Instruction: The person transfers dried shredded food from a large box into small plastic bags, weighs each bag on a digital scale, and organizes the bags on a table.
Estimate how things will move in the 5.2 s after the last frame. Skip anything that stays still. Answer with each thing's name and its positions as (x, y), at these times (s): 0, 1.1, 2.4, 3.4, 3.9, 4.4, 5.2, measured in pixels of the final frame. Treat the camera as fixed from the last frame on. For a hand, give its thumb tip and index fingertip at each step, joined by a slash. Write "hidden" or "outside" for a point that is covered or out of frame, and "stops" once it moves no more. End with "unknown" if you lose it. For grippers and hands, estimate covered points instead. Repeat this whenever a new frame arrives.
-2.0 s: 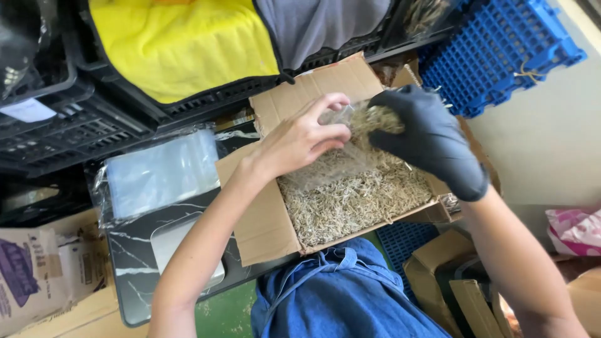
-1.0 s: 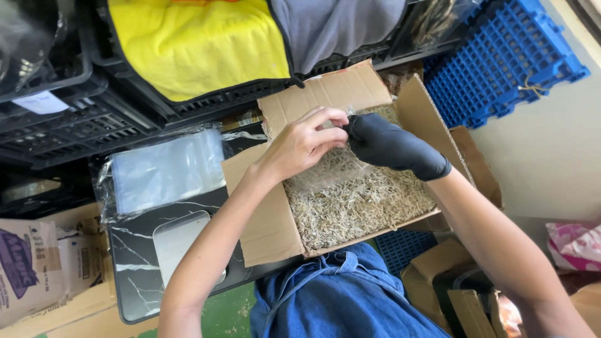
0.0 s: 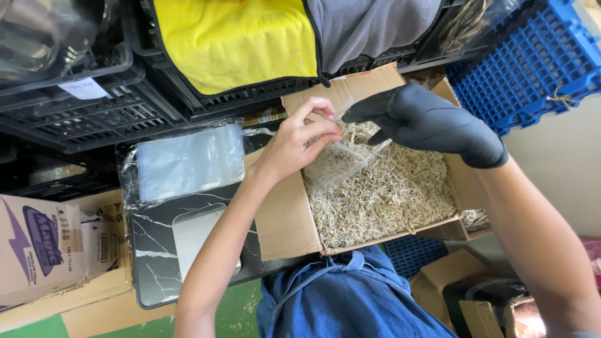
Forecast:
clear plastic zip bag: (338, 160) (330, 147) (324, 150) (308, 149) (170, 233) (180, 258) (186, 252)
left hand: (339, 134)/(337, 135) (318, 125)/(318, 95) (333, 186)/(315, 139) (327, 172)/(300, 133) (201, 238)/(149, 236) (204, 275)/(141, 265) (196, 288)/(140, 279)
right hand: (379, 120)/(347, 123) (315, 128)/(322, 93) (329, 173)/(356, 152) (332, 186)/(326, 161) (163, 255)/(186, 237) (170, 286)/(169, 266) (165, 291)/(168, 276)

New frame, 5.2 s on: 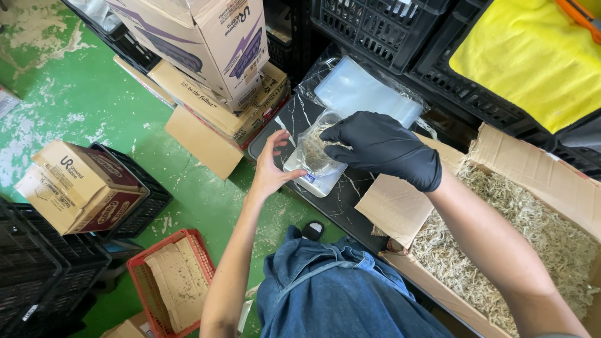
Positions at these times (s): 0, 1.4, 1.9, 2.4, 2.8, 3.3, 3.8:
pinch of dried shredded food: hidden hidden (328, 131) (356, 111) (481, 182) hidden hidden
left hand: (309, 174)/(284, 132) (320, 172)/(300, 127) (317, 170)/(296, 127) (333, 171)/(310, 153) (433, 166)/(445, 167) (389, 158)/(407, 155) (315, 168)/(333, 170)
right hand: (328, 150)/(330, 145) (319, 154)/(321, 137) (334, 133)/(330, 126) (354, 120)/(348, 105) (481, 189)/(483, 171) (450, 152)/(450, 149) (325, 142)/(320, 137)

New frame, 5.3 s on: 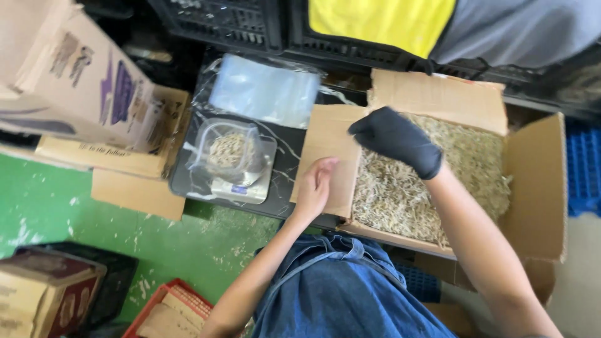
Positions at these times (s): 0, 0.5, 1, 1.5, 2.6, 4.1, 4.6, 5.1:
left hand: (328, 167)/(339, 159) (327, 209)/(331, 191) (331, 211)/(336, 210) (327, 210)/(333, 190) (333, 211)/(338, 196) (339, 209)/(345, 195) (337, 210)/(340, 193) (336, 191)/(333, 187)
right hand: (356, 139)/(359, 142) (291, 164)/(292, 149) (285, 181)/(290, 175) (365, 145)/(368, 136) (291, 170)/(292, 160) (291, 159)/(298, 155) (282, 170)/(282, 158) (387, 153)/(389, 152)

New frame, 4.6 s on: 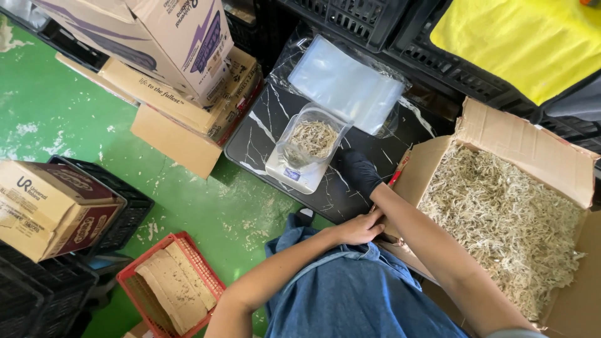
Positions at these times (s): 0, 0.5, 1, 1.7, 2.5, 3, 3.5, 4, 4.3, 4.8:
clear plastic zip bag: (312, 139) (312, 139) (312, 139) (307, 147) (323, 144) (321, 143) (260, 109) (260, 97) stops
clear plastic zip bag: hidden hidden hidden hidden hidden hidden hidden hidden (352, 75) (403, 109)
left hand: (386, 226)/(391, 209) (391, 208)/(386, 201) (382, 201)/(385, 198) (274, 117)/(282, 117) (314, 121)/(314, 124) (288, 122)/(290, 131) (220, 105)/(217, 111) (314, 119)/(313, 112) (351, 130)/(363, 111) (387, 100)/(391, 103)
right hand: (331, 166)/(334, 155) (453, 185)/(455, 184) (393, 162)/(395, 164) (326, 109)/(325, 107) (322, 111)/(323, 108) (333, 112)/(329, 110) (273, 69)/(268, 67) (350, 69)/(352, 52) (388, 117)/(386, 104) (410, 126)/(450, 87)

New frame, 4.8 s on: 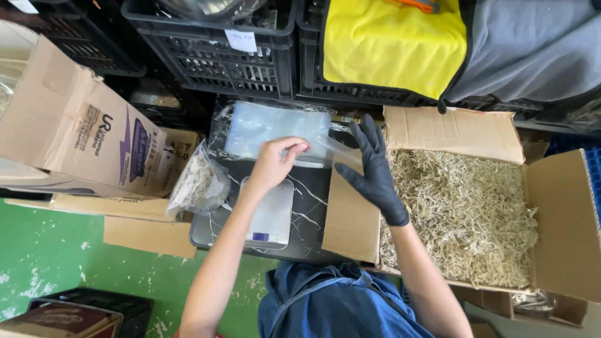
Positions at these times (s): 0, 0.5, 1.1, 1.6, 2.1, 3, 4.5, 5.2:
clear plastic zip bag: (324, 150) (315, 142) (337, 185) (415, 160) (403, 149) (440, 192) (442, 187) (430, 162)
left hand: (307, 147)/(312, 148) (344, 170)/(343, 168) (383, 189)/(378, 197) (419, 182)/(403, 194) (414, 196)/(411, 193) (379, 142)/(390, 134) (403, 187)/(398, 151) (447, 219)/(506, 166)
right hand: (335, 164)/(350, 121) (336, 192)/(339, 164) (384, 200)/(387, 185) (453, 191)/(446, 185) (437, 168)/(430, 169) (431, 153)/(408, 134) (461, 216)/(460, 193) (457, 184)/(454, 143)

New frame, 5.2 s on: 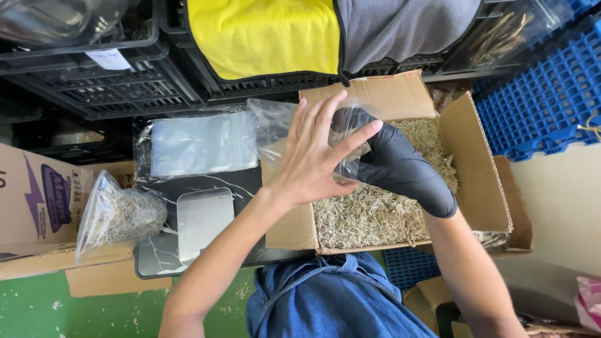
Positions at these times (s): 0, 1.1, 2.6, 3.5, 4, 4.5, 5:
clear plastic zip bag: (305, 139) (266, 132) (349, 132) (360, 144) (360, 146) (361, 163) (347, 154)
handful of dried shredded food: hidden hidden (395, 160) (390, 111) (389, 130) (397, 137) (400, 136)
left hand: (359, 188)/(375, 125) (274, 146)/(216, 84) (358, 159)/(342, 96) (369, 172)/(363, 111) (370, 178)/(366, 119) (363, 198)/(372, 138) (416, 104)/(416, 103)
right hand: (334, 154)/(322, 114) (348, 156)/(344, 127) (392, 180)/(380, 148) (398, 141)/(365, 112) (403, 165)/(360, 133) (393, 194)/(374, 171) (381, 193)/(368, 162)

